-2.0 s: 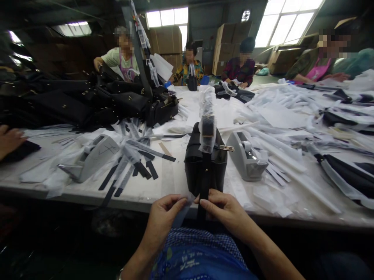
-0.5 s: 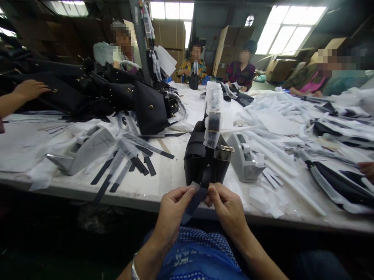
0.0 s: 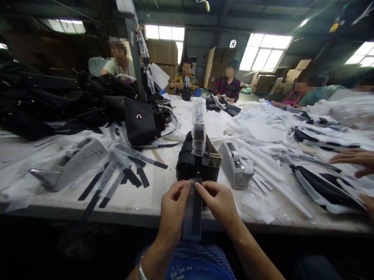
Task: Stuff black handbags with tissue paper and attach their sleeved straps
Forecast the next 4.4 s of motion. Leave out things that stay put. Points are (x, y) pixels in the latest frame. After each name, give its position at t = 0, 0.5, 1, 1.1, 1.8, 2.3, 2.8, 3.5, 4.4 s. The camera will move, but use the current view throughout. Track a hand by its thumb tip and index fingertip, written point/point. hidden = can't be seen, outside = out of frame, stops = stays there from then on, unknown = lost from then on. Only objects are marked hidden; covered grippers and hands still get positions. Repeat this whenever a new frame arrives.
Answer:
black handbag with wrapped handle: (198, 162) (197, 162) (196, 163) (196, 162) (195, 166) (192, 169) (192, 170) (191, 171) (196, 169)
translucent plastic strap sleeve: (192, 212) (192, 209) (191, 210) (192, 209) (191, 209) (188, 197) (189, 194) (188, 194) (188, 201)
piece of clear tape: hidden hidden hidden hidden hidden hidden hidden (250, 185) (191, 196)
left hand: (189, 183)/(191, 181) (192, 191)/(193, 190) (191, 190)/(191, 189) (193, 194)/(193, 190) (183, 216)/(186, 205) (195, 201)/(192, 199) (194, 203)/(189, 200) (194, 202)/(188, 200) (194, 206)/(193, 201)
right hand: (195, 186)/(197, 195) (194, 178)/(198, 196) (193, 180)/(194, 194) (194, 180)/(195, 195) (194, 181)/(198, 199) (205, 180)/(202, 190) (248, 158)/(242, 165) (251, 179)/(250, 183) (192, 191)/(198, 199)

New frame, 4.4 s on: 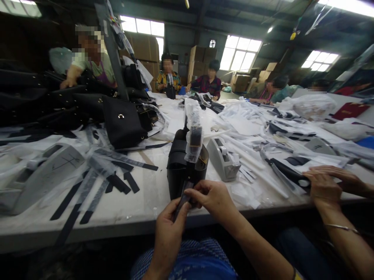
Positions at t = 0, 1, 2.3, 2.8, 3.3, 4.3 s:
black handbag with wrapped handle: (187, 167) (186, 169) (176, 172) (174, 125) (217, 104) (217, 104)
black handbag with wrapped handle: (124, 122) (124, 122) (124, 122) (124, 122) (124, 122) (107, 90)
translucent plastic strap sleeve: (183, 201) (189, 196) hidden hidden hidden hidden
left hand: (190, 204)/(188, 200) (190, 201)/(193, 216) unknown
right hand: (186, 190)/(192, 196) (185, 196)/(178, 197) (203, 185)/(198, 174) unknown

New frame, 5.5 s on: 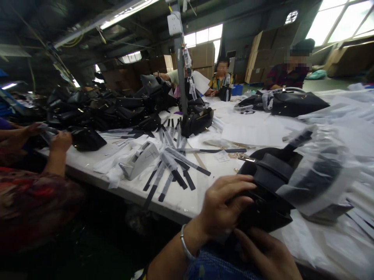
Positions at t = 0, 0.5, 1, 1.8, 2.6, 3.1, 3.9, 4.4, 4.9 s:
black handbag with wrapped handle: (268, 189) (260, 190) (254, 191) (255, 192) (253, 190) (251, 188) (255, 183) (253, 182) (251, 183)
translucent plastic strap sleeve: hidden hidden (158, 175) (217, 243) (204, 263) (205, 262) (236, 227) (235, 218) (232, 219)
left hand: (249, 199)/(250, 187) (155, 171)/(152, 170) (164, 172)/(162, 174) (222, 229)/(221, 225) (209, 254)/(204, 244) (209, 252)/(205, 241) (240, 203)/(237, 198) (232, 206)/(231, 203) (228, 208)/(229, 206)

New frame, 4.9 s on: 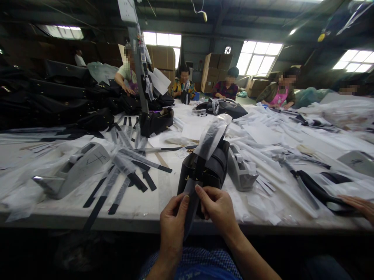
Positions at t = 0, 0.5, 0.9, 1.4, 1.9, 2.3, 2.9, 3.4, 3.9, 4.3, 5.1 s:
black handbag with wrapped handle: (204, 171) (203, 174) (203, 175) (203, 176) (205, 173) (207, 174) (205, 179) (205, 178) (204, 180) (205, 178) (206, 176)
translucent plastic strap sleeve: (189, 207) (193, 197) (193, 198) (192, 207) (191, 210) (193, 210) (194, 201) (193, 200) (192, 203) (194, 203) (197, 205)
piece of clear tape: hidden hidden hidden hidden hidden hidden hidden (252, 170) (246, 192) (197, 201) hidden
left hand: (186, 198)/(188, 196) (188, 210)/(194, 198) (185, 211)/(196, 198) (189, 232)/(197, 218) (193, 221)/(197, 234) (196, 204)/(196, 203) (199, 206)/(190, 204) (198, 205)/(189, 204) (199, 208)/(189, 206) (198, 208)/(194, 207) (199, 212)/(200, 222)
right hand: (195, 187)/(197, 203) (196, 186)/(205, 206) (197, 187)/(198, 206) (196, 189)/(204, 209) (195, 190)/(200, 210) (195, 191)/(197, 211) (247, 162)/(245, 169) (264, 174)/(256, 178) (251, 189)/(246, 192) (196, 204)/(197, 217) (200, 205)/(195, 209)

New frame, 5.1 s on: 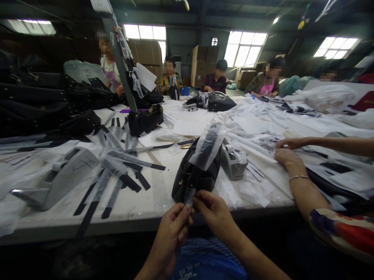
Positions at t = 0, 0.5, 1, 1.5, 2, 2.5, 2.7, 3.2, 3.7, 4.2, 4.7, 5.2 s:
black handbag with wrapped handle: (197, 170) (197, 171) (196, 171) (195, 172) (195, 174) (176, 161) (188, 166) (194, 163) (195, 162) stops
translucent plastic strap sleeve: (189, 198) (192, 201) (191, 197) (189, 195) (198, 209) hidden hidden hidden hidden hidden hidden hidden
translucent plastic strap sleeve: hidden hidden hidden hidden hidden hidden hidden hidden hidden hidden (163, 197) (173, 210)
left hand: (191, 205)/(194, 214) (194, 207)/(196, 218) (192, 203)/(195, 208) (191, 198)/(194, 208) (200, 191)/(207, 195) (155, 181)/(142, 164) (177, 186)/(169, 176) (179, 190)/(179, 180) (87, 175)/(83, 175) (82, 177)/(79, 178) (156, 193)/(162, 199) (178, 191)/(177, 187)
right hand: (192, 198)/(188, 203) (186, 199)/(183, 199) (182, 218)/(178, 197) (219, 175)/(207, 182) (194, 66)/(190, 85) (187, 82)/(188, 86) (175, 96)/(175, 99) (196, 186)/(195, 184) (188, 192)/(190, 198) unknown

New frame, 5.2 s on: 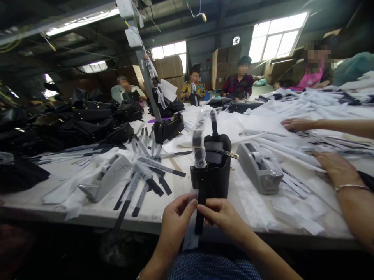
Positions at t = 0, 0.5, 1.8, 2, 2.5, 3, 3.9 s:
translucent plastic strap sleeve: (192, 220) (181, 242) (178, 250) (178, 252) (178, 253) (182, 249) (185, 251)
left hand: (196, 201)/(196, 196) (189, 226)/(186, 227) (186, 236)/(183, 229) (186, 237)/(183, 229) (182, 232)/(181, 223) (184, 232)/(184, 223) (187, 233)/(188, 220)
right hand: (196, 206)/(204, 222) (203, 203)/(205, 221) (195, 198)/(191, 195) (195, 198)/(191, 197) (196, 198)/(192, 195) (195, 195)/(191, 193) (193, 199)/(189, 196)

